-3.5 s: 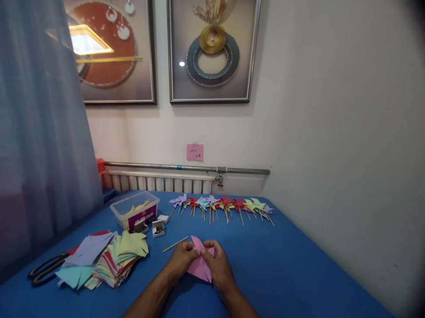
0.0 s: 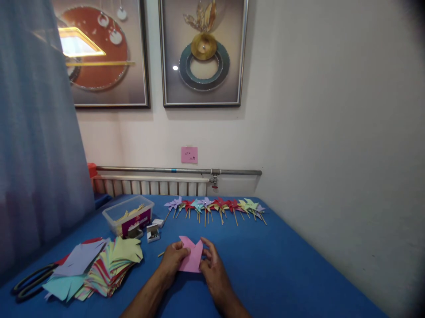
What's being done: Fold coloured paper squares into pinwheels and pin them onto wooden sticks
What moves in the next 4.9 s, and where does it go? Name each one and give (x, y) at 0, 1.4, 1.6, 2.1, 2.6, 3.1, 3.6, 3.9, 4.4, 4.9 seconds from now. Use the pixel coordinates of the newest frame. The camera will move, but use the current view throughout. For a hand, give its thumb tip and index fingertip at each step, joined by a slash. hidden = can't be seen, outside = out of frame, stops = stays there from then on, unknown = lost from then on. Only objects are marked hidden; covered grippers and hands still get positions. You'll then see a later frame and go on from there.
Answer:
right hand: (199, 260)/(199, 239) (199, 249)/(204, 234) (199, 249)/(204, 234) (200, 249)/(204, 236) (200, 251)/(203, 237) (198, 251)/(202, 237) (197, 252)/(202, 236) (199, 264)/(197, 240) (194, 258)/(190, 255) (198, 253)/(196, 257)

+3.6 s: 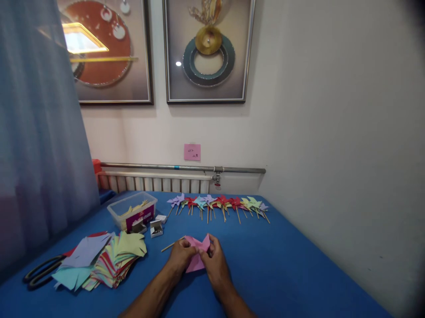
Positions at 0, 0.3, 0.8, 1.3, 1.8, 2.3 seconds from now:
pink paper pinwheel: (197, 251) (193, 246) (192, 243) (194, 244) stops
left hand: (200, 248)/(197, 249) (193, 241)/(188, 244) (194, 242)/(189, 243) (196, 244)/(191, 247) (198, 244)/(193, 247) (199, 245)/(197, 247)
right hand: (200, 248)/(204, 233) (202, 259)/(200, 237) (197, 253)/(193, 251) (201, 250)/(199, 253) stops

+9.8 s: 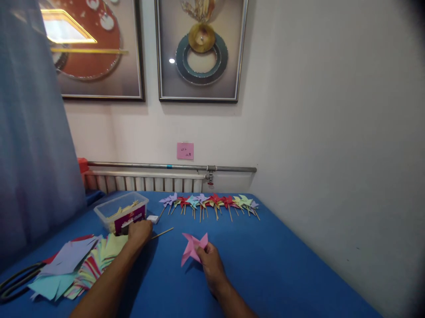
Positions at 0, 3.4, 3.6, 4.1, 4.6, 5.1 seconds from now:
small metal pin: hidden hidden hidden (179, 240) (191, 243) hidden
left hand: (147, 227)/(148, 231) (175, 251)/(178, 255) (175, 250)/(179, 253) (177, 243)/(180, 245) (188, 244)/(192, 245) (192, 246)/(196, 247)

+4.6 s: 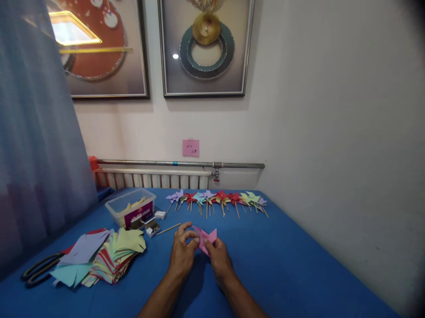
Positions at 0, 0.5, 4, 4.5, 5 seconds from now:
left hand: (195, 239)/(200, 240) (199, 241)/(203, 242) (202, 240)/(196, 229) (200, 241)/(195, 229) (201, 244)/(197, 233)

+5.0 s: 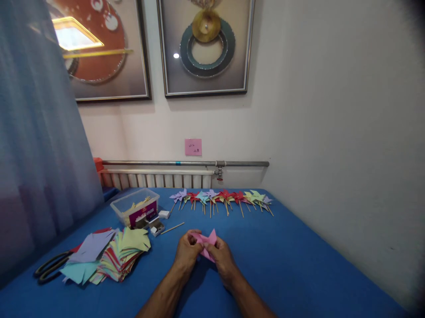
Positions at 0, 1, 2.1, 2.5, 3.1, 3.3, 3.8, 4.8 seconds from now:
pink paper pinwheel: (205, 244) (208, 231) (207, 225) stops
wooden stick: (173, 228) (181, 223) (197, 224) (197, 227) hidden hidden hidden hidden
left hand: (205, 243)/(201, 232) (177, 224)/(181, 226) (193, 227)/(196, 231) (196, 230)/(199, 234) stops
right hand: (202, 242)/(199, 236) (207, 229)/(208, 229) (206, 221)/(208, 223) (205, 223)/(205, 222) stops

